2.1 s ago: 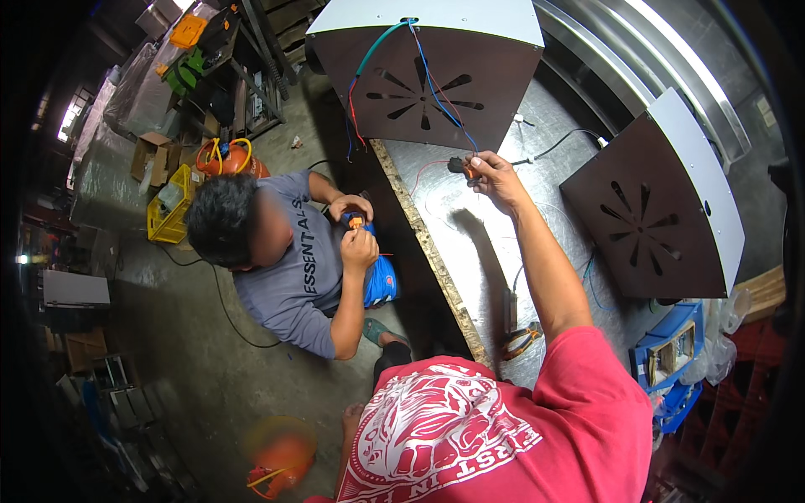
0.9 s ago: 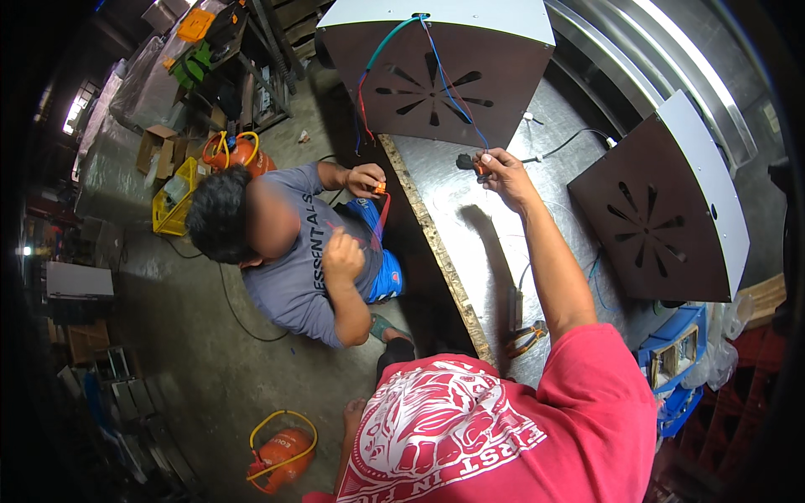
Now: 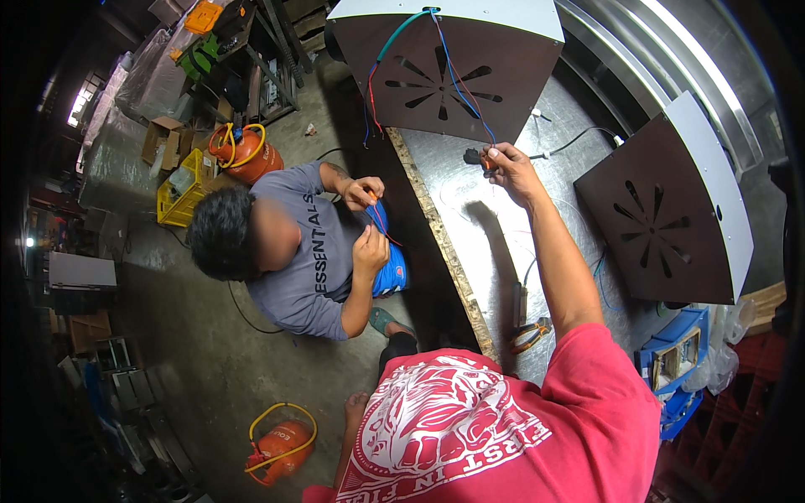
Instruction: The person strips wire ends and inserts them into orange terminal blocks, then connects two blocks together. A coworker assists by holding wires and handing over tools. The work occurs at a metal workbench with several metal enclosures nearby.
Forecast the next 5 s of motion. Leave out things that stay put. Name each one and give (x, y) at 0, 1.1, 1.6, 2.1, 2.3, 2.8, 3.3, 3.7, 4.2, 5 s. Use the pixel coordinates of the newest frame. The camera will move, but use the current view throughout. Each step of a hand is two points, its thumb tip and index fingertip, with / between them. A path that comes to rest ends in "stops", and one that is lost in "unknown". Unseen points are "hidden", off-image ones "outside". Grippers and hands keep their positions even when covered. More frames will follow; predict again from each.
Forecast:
orange terminal block with blue and brown leads: (488, 162) (493, 171) (489, 173) (477, 171) stops
green-sheathed cable with red, blue and black wires: (375, 67) (375, 67) (376, 75) (402, 84) (407, 81) (412, 84) (418, 88) (414, 86) (409, 84) (402, 82)
left hand: (365, 395)/(364, 393) (357, 134)/(351, 123) (375, 96)/(375, 93) (400, 123)/(401, 124) (406, 129)/(408, 127) (413, 145)/(412, 143) (430, 163)/(427, 161) (430, 167)/(427, 167) (429, 162)/(426, 163) (425, 159)/(422, 158)
right hand: (490, 150)/(485, 152) (493, 157)/(488, 160) (493, 161)/(486, 163) (479, 160)/(475, 163) stops

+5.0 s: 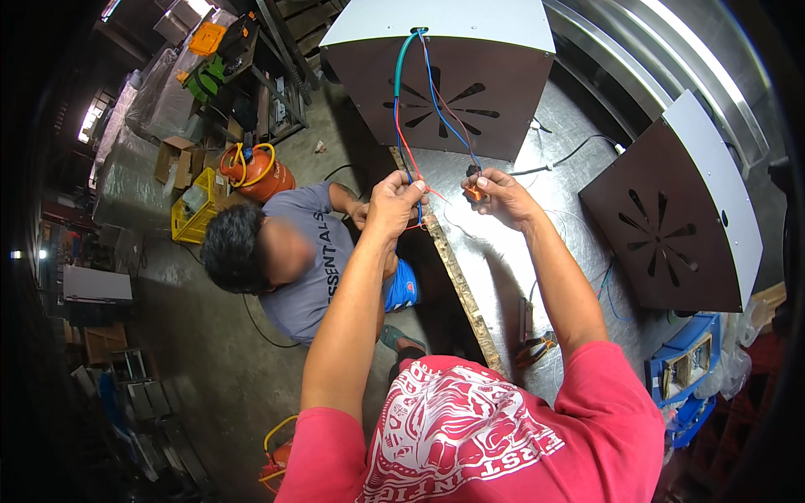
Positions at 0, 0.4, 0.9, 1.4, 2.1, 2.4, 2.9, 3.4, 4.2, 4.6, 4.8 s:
orange terminal block with blue and brown leads: (474, 192) (475, 200) (468, 209) (468, 210) (473, 207) stops
green-sheathed cable with red, blue and black wires: (396, 106) (395, 105) (399, 107) (406, 108) (401, 107) (386, 104) (380, 103) stops
left hand: (424, 181)/(421, 180) (424, 181)/(424, 180) (421, 181)/(419, 180) (421, 191)/(421, 186) (424, 185)/(423, 185) (411, 174)/(412, 172) (379, 178)/(380, 170) (354, 174)/(355, 169) (332, 161)/(348, 163) (366, 184)/(359, 165) (363, 188)/(360, 166)
right hand: (478, 177)/(472, 180) (481, 183)/(478, 186) (473, 194)/(471, 196) stops

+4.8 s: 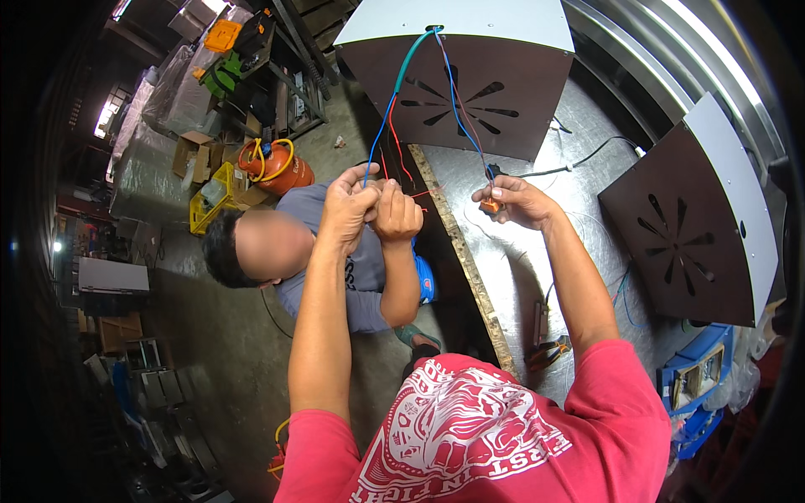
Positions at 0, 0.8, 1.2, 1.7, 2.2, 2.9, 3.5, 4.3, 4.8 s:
orange terminal block with blue and brown leads: (489, 205) (489, 207) (494, 207) (489, 208) (484, 205) (477, 198) (471, 194) (477, 199) (478, 183)
green-sheathed cable with red, blue and black wires: (392, 99) (375, 92) (371, 87) (373, 90) (394, 97) (393, 101) (426, 103) (407, 99) (416, 98)
left hand: (379, 189)/(376, 166) (384, 159)/(381, 152) (363, 138)/(360, 139) (372, 130)/(385, 133) (415, 146)/(417, 144) (417, 152)/(412, 146) (461, 193)/(456, 185) (462, 194)/(456, 189) (472, 188)/(466, 186)
right hand: (492, 190)/(489, 192) (492, 191)/(489, 192) (496, 191)/(493, 194) (491, 193)/(489, 195) (489, 189)/(484, 192) (481, 182)/(478, 185) (476, 179)/(468, 180) (488, 187)/(485, 189) (488, 177)/(484, 176)

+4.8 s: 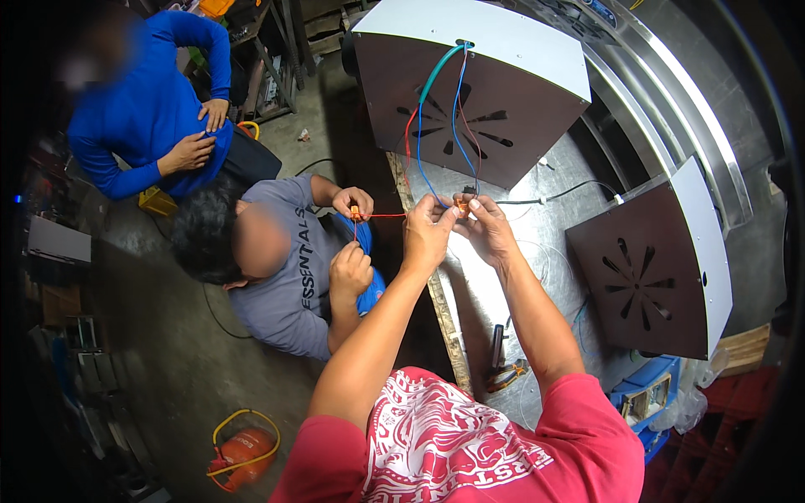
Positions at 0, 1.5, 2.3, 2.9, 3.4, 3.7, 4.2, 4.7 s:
green-sheathed cable with red, blue and black wires: (418, 108) (413, 105) stops
left hand: (456, 210)/(450, 206) (441, 201)/(435, 201) (443, 203)/(436, 200) (435, 194)/(428, 192) (441, 199)/(434, 196) (441, 201)/(434, 197) (440, 193)/(434, 190) (446, 195)/(439, 190)
right hand: (473, 201)/(469, 200) (459, 203)/(450, 198) (458, 201)/(450, 196) (463, 200)/(453, 195) (464, 202)/(455, 198) stops

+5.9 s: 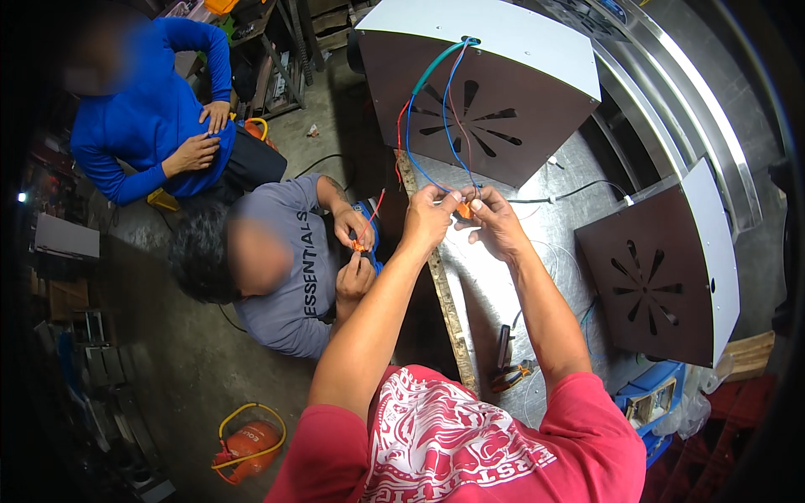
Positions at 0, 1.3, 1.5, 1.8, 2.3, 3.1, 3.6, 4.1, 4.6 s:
orange terminal block with blue and brown leads: (464, 210) (470, 210) (472, 211) (473, 212) (476, 210) (476, 213) (489, 209) stops
green-sheathed cable with red, blue and black wires: (411, 99) (414, 101) (415, 100) (416, 99) (415, 98) (415, 98) (414, 101) (415, 105) (420, 114)
left hand: (457, 194)/(454, 196) (465, 190)/(469, 203) (466, 191)/(470, 204) (468, 193)/(470, 207) (472, 192)/(472, 196) (457, 196)/(447, 189) (408, 169)/(399, 158) (432, 177)/(434, 179) (434, 184)/(433, 186)
right hand: (475, 201)/(475, 201) (479, 201)/(477, 200) (481, 201)/(476, 200) (484, 202)/(478, 200) (486, 199)/(481, 199) (488, 199)/(486, 199) (500, 196)/(500, 198) (494, 198)/(496, 201) (495, 199)/(494, 202)

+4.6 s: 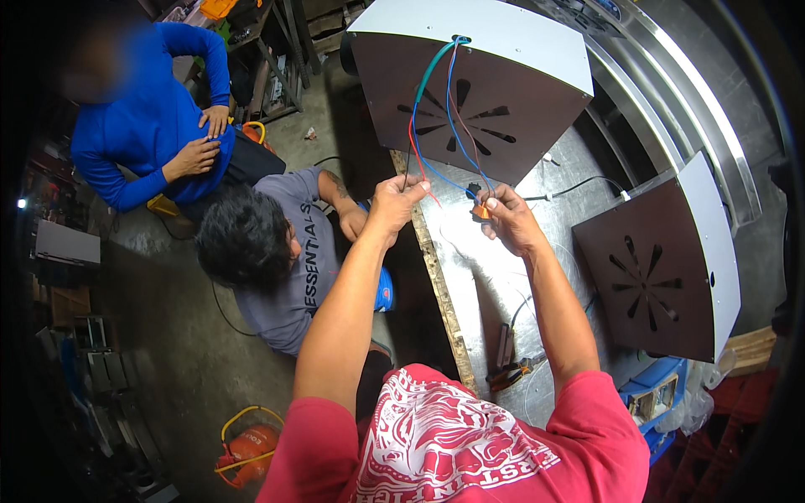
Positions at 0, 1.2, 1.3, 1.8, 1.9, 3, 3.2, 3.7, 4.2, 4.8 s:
left hand: (429, 184)/(429, 185) (431, 184)/(426, 184) (429, 184)/(426, 185) (436, 188)/(430, 184) (453, 203)/(435, 182) (468, 222)/(460, 199) (466, 228)/(456, 209) (467, 226)/(455, 208) (460, 219)/(445, 195) (421, 203)/(418, 206)
right hand: (490, 198)/(490, 200) (492, 197)/(491, 199) (491, 196)/(492, 200) (491, 197)/(492, 199) (492, 193)/(490, 195) (485, 190)/(484, 194) (484, 195)/(480, 195) (480, 194)/(475, 194) (479, 187)/(476, 190) (474, 189)/(472, 193)

